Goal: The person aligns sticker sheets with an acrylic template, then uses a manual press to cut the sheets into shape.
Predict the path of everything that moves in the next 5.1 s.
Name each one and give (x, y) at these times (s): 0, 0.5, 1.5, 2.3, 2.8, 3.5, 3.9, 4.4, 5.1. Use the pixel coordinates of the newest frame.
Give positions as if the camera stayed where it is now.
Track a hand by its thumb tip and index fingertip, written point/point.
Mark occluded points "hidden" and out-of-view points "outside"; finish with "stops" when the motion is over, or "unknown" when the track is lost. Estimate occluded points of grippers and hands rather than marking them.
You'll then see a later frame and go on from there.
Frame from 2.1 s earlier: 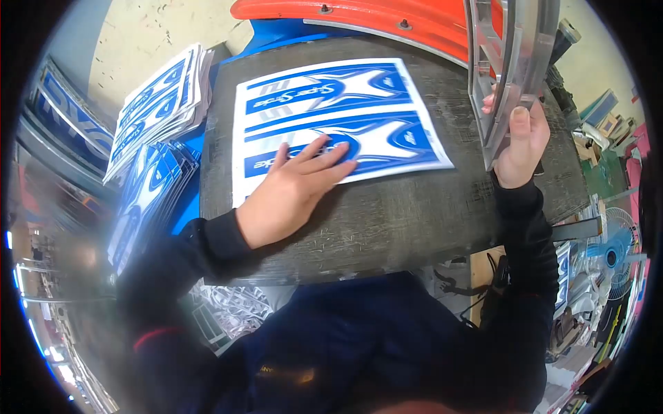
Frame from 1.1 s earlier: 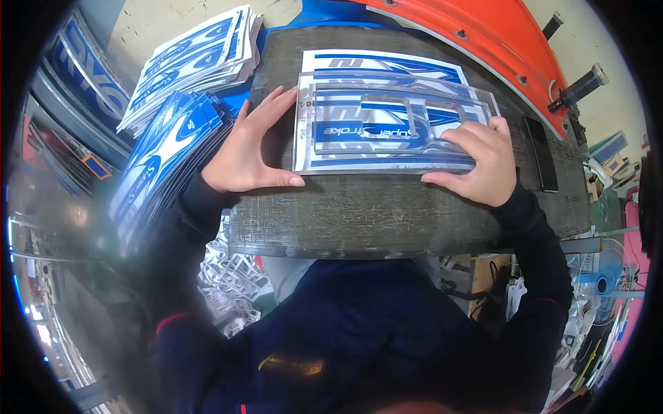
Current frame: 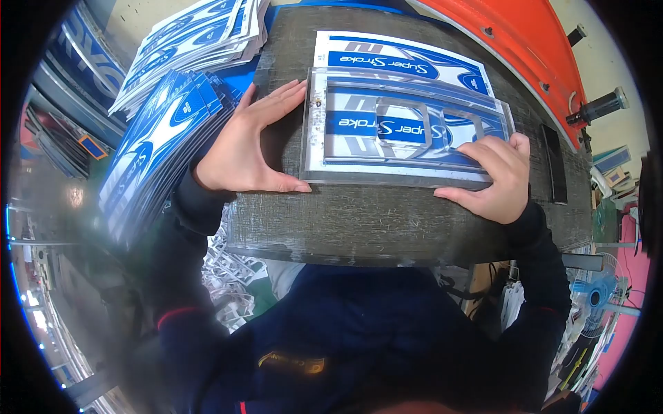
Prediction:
clear acrylic cutting template: (408, 128) (410, 129) (461, 139) (460, 139) (459, 139) (456, 136) (432, 132) (435, 139) (435, 139)
orange press swing head: (518, 41) (518, 41) (518, 41) (518, 41) (518, 41) (518, 41) (518, 41) (518, 41) (497, 15)
right hand: (442, 196)/(466, 152) (440, 196)/(466, 152) (485, 197)/(520, 124) (483, 198)/(518, 128) (483, 198)/(517, 128) (486, 199)/(513, 129) (487, 198)/(512, 127) (601, 118)/(608, 117) (611, 99)/(607, 106)

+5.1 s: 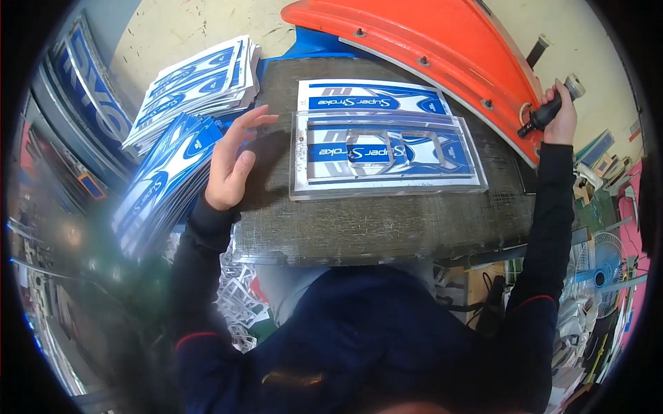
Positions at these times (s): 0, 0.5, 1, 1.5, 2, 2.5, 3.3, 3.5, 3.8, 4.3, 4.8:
clear acrylic cutting template: (388, 153) (388, 153) (388, 153) (388, 153) (388, 153) (388, 153) (388, 153) (388, 153) (388, 153) (388, 153) (389, 137)
orange press swing head: (445, 41) (444, 78) (411, 103) (382, 111) (388, 106) (396, 97) (435, 51) (441, 43) (444, 35) (456, 47) (458, 54)
left hand: (257, 155)/(264, 106) (354, 162)/(359, 43) (306, 86)/outside (185, 63)/(172, 69) (189, 73)/(173, 67) (195, 93)/(202, 70) (319, 209)/(284, 130) (313, 213)/(286, 138) (312, 213)/(288, 141) (309, 208)/(288, 134) (321, 187)/(294, 109)
right hand: (556, 80)/(554, 88) (524, 121)/(506, 86) (545, 78)/(569, 64) (530, 90)/(556, 79) (527, 91)/(557, 80) (539, 84)/(566, 68) (583, 119)/(552, 82) (571, 94)/(545, 83) (557, 75)/(555, 82) (529, 84)/(534, 79) (422, 195)/(430, 155)

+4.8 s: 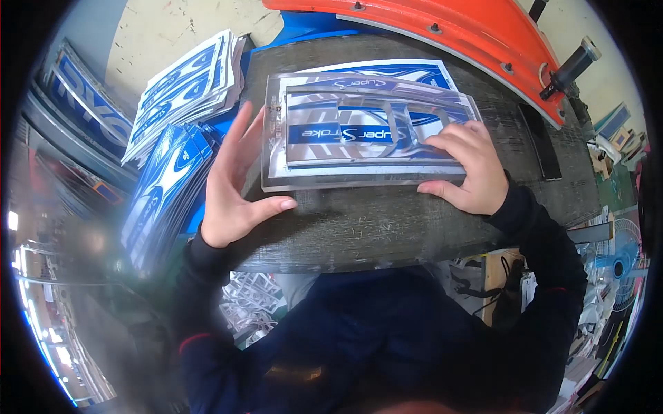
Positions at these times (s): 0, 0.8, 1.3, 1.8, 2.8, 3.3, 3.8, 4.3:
clear acrylic cutting template: (375, 131) (525, 80) (532, 93) (534, 95) (519, 37) (436, 63) (366, 121) (360, 124)
white-bordered sticker sheet: (378, 112) (378, 112) (378, 112) (378, 112) (373, 122) (388, 161) (388, 171) (388, 171)
blue Super Stroke sticker: (378, 137) (382, 152) (405, 150) (314, 86) (161, 182) stops
blue Super Stroke sticker: (373, 81) (373, 81) (373, 81) (373, 81) (370, 92) (384, 125) stops
left hand: (298, 200)/(265, 112) (310, 155)/(306, 115) (341, 170)/(356, 153) (239, 129)/(248, 125) (281, 129)/(279, 93) (304, 175)/(304, 123) (290, 192)/(273, 110) (287, 188)/(272, 115)
right hand: (423, 192)/(430, 144) (557, 157)/(516, 112) (559, 163)/(513, 117) (559, 166)/(512, 117) (527, 166)/(523, 113) (493, 151)/(510, 106) (417, 172)/(425, 128) (410, 177)/(418, 132)

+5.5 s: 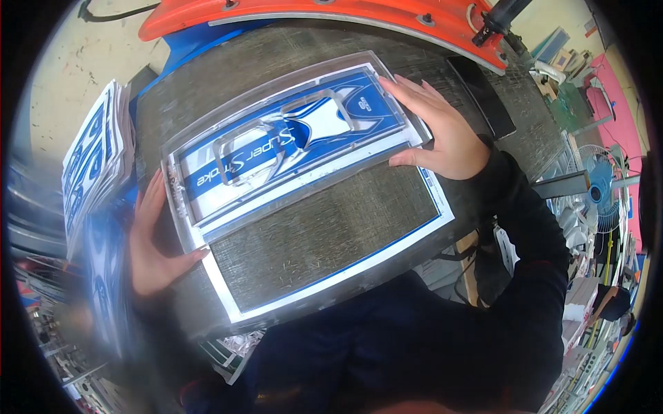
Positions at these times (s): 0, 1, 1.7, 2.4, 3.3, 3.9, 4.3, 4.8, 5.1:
clear acrylic cutting template: (290, 147) (293, 145) (291, 144) (272, 146) (257, 158) stops
orange press swing head: (331, 8) (331, 8) (331, 8) (331, 8) outside (297, 16) (248, 35) (199, 72) (192, 86)
left hand: (204, 256)/(169, 176) (207, 257)/(169, 174) (204, 256)/(168, 174) (205, 259)/(164, 178) (186, 246)/(167, 187) (162, 207)/(136, 149) unknown

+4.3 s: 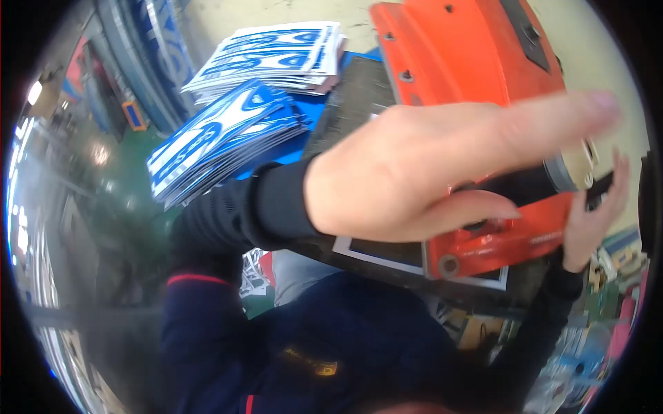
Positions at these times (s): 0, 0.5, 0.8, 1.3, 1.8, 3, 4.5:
clear acrylic cutting template: (445, 169) (445, 169) (445, 169) (445, 169) (445, 169) (445, 169) (552, 147)
orange press swing head: (482, 103) (465, 103) (458, 104) (461, 108) (465, 111) (524, 92) (502, 63)
white-bordered sticker sheet: (399, 265) (399, 265) (399, 265) (399, 265) (399, 265) (399, 265) (440, 203)
left hand: (490, 199)/(562, 113) (410, 120)/(415, 48) (381, 124)/(374, 54) (390, 139)/(377, 58) (368, 217)/(354, 63) (368, 193)/(370, 102) (362, 205)/(377, 134)
right hand: (587, 175)/(616, 154) (601, 175)/(619, 173) (595, 181)/(611, 177) (594, 182)/(611, 178) (602, 178)/(622, 177) (610, 167)/(609, 172) (559, 187)/(543, 166)

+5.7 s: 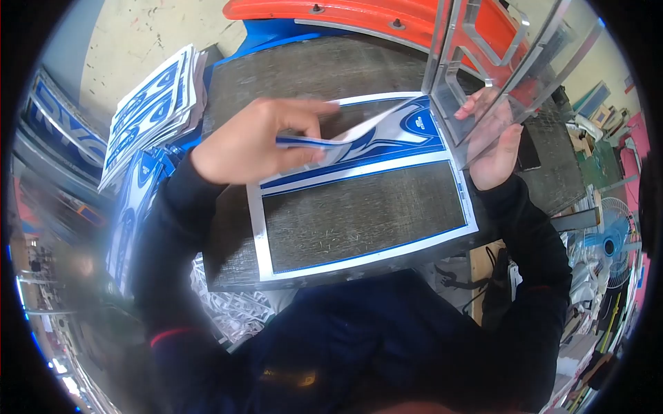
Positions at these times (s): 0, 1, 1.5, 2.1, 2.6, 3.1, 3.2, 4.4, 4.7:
clear acrylic cutting template: (497, 67) (470, 63) (477, 53) (476, 52) (475, 42) (488, 41) (489, 39) (453, 65) (347, 109)
white-bordered sticker sheet: (357, 173) (357, 173) (362, 164) (57, 170) hidden hidden hidden hidden hidden
blue Super Stroke sticker: (363, 137) (130, 215) (104, 235) stops
white-bordered sticker sheet: (147, 106) (147, 106) (147, 106) (147, 106) (147, 106) (148, 105) (148, 105) (340, 122) (328, 138)
left hand: (317, 152)/(307, 147) (99, 242)/(97, 227) (262, 215)/(257, 166) unknown
right hand: (525, 131)/(477, 94) (534, 129)/(485, 91) (535, 134)/(494, 88) (539, 124)/(497, 84) (531, 121)/(493, 85) (531, 121)/(494, 80) (532, 120)/(493, 80) (466, 128)/(465, 94) (418, 172)/(431, 124)

